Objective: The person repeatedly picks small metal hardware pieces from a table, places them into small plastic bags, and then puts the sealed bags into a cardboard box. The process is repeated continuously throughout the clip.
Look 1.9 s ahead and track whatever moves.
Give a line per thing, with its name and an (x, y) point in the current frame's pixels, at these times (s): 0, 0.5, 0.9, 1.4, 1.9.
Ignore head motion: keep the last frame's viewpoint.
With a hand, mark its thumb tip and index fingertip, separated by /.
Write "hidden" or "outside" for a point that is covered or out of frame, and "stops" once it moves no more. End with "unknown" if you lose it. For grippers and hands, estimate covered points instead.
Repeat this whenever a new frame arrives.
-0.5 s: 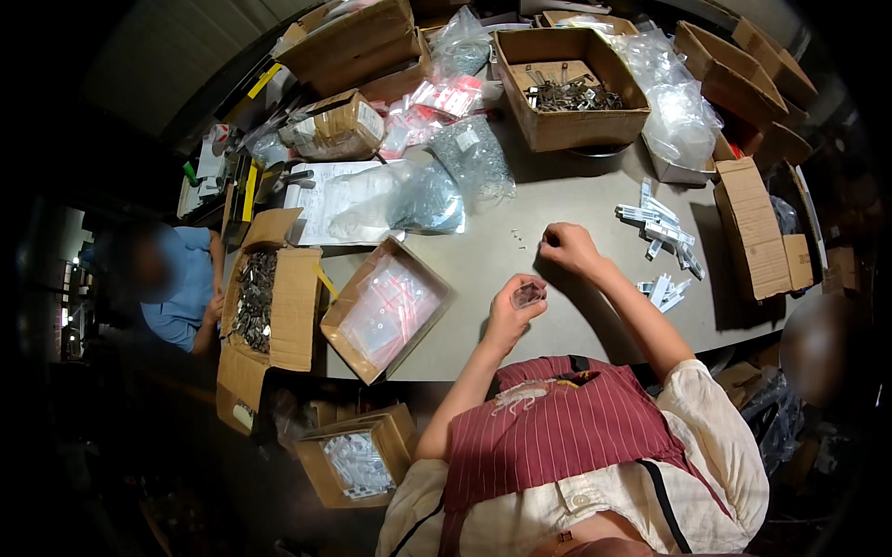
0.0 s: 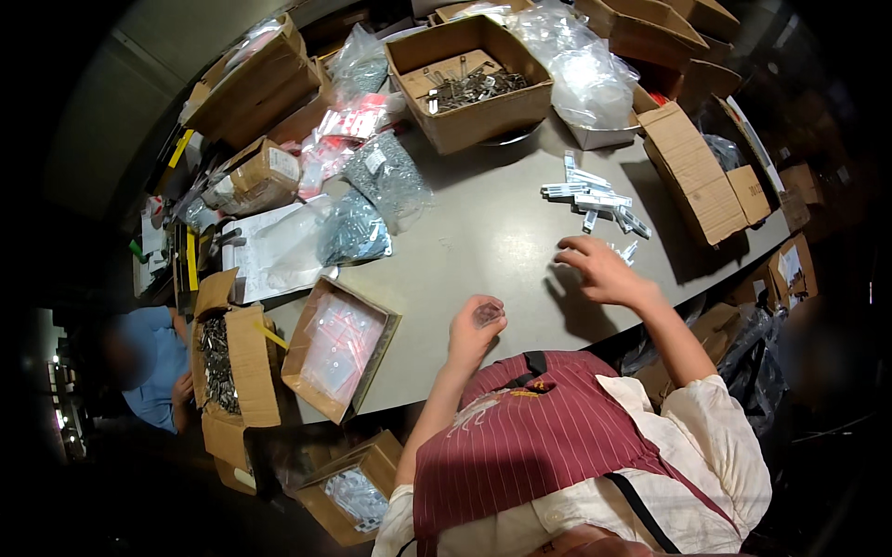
small clear plastic bag: (486, 315) (491, 297) (475, 307) (485, 315) (494, 321)
pair of silver metal brackets: hidden (544, 262) (504, 309) (517, 319) (519, 277)
left hand: (505, 319)/(501, 307) (511, 301)/(503, 291) (497, 306)/(485, 303) (510, 315)/(497, 311) (516, 333)/(510, 316)
right hand: (584, 281)/(562, 261) (554, 272)/(548, 264) (509, 314)/(510, 303) (520, 317)/(517, 310) (525, 274)/(519, 267)

